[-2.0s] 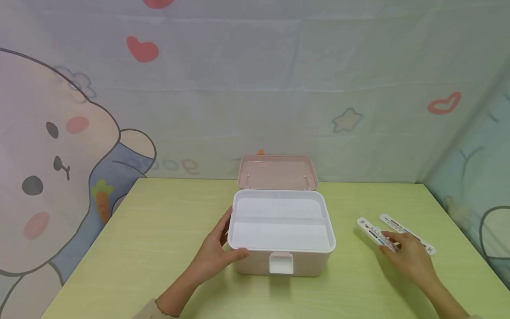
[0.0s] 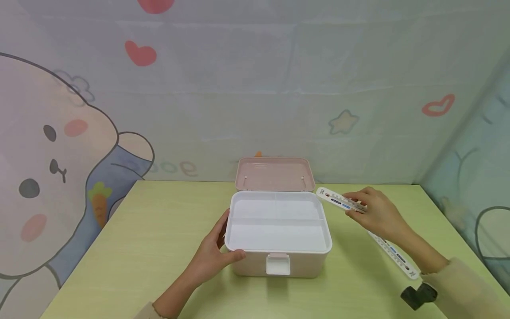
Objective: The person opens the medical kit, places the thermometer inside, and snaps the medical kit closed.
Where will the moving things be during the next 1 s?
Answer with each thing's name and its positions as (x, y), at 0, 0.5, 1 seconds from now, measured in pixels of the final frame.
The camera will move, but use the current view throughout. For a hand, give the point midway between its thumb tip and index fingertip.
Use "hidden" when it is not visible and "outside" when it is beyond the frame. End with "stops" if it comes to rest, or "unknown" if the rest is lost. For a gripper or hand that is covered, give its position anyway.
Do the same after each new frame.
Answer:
white thermometer: (345, 202) (333, 204) (317, 212)
right hand: (338, 203) (327, 205) (313, 211)

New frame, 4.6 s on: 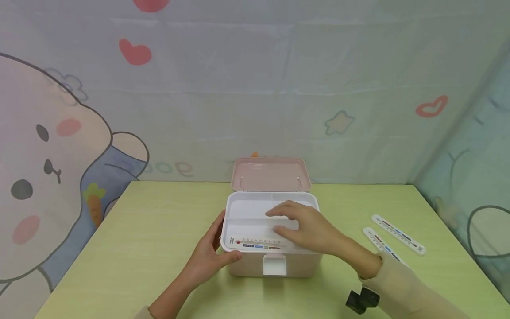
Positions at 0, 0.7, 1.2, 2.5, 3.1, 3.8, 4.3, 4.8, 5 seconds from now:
right hand: (268, 219) (287, 213) (305, 206) (355, 206) (366, 220) (371, 228) (371, 236) stops

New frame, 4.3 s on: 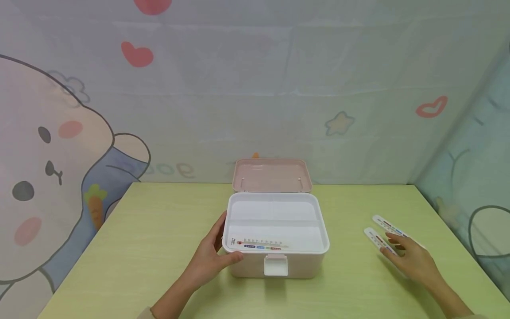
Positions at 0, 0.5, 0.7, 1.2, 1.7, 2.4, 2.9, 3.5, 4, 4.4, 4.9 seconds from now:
white thermometer: (388, 251) (388, 251) (388, 249) (388, 249) (387, 245) (381, 228) (372, 218) (357, 207) (342, 202) (333, 204) (319, 210)
right hand: (373, 237) (371, 239) (371, 240) (371, 241) (372, 238) (368, 224) (358, 214) (344, 204) (330, 200) (321, 201) (308, 207)

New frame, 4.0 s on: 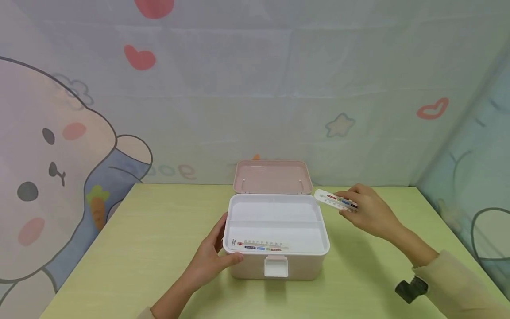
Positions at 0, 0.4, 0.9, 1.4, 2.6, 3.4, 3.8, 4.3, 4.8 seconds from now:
white thermometer: (343, 203) (333, 205) (319, 211) (306, 217) (288, 226) (285, 229) stops
right hand: (331, 201) (322, 203) (309, 208) (297, 214) (280, 223) (278, 224) (277, 223) stops

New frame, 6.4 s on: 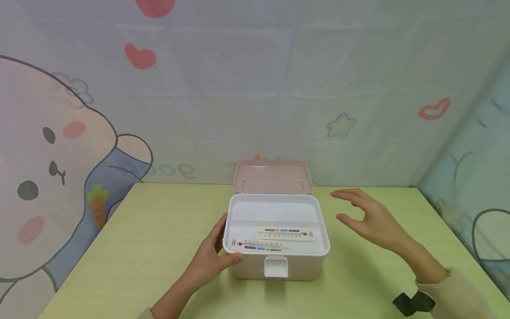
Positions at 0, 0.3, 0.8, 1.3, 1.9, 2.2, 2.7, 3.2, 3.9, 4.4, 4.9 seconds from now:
right hand: (328, 203) (337, 203) (352, 204) (367, 205) (380, 209) (383, 214) (382, 219) (382, 225) stops

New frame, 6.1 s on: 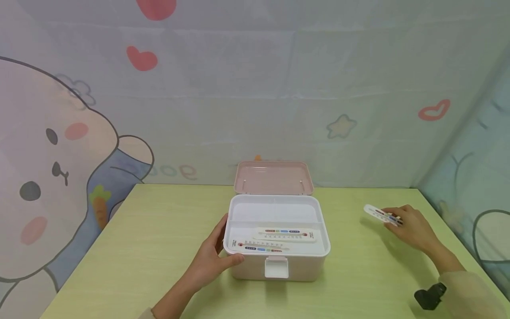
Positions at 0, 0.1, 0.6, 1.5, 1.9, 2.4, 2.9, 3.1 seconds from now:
white thermometer: (390, 219) (387, 217) (374, 210) (351, 210) (342, 212) (324, 219) (309, 225) (301, 228)
right hand: (374, 214) (372, 212) (359, 207) (338, 207) (329, 209) (313, 217) (298, 223) (292, 224)

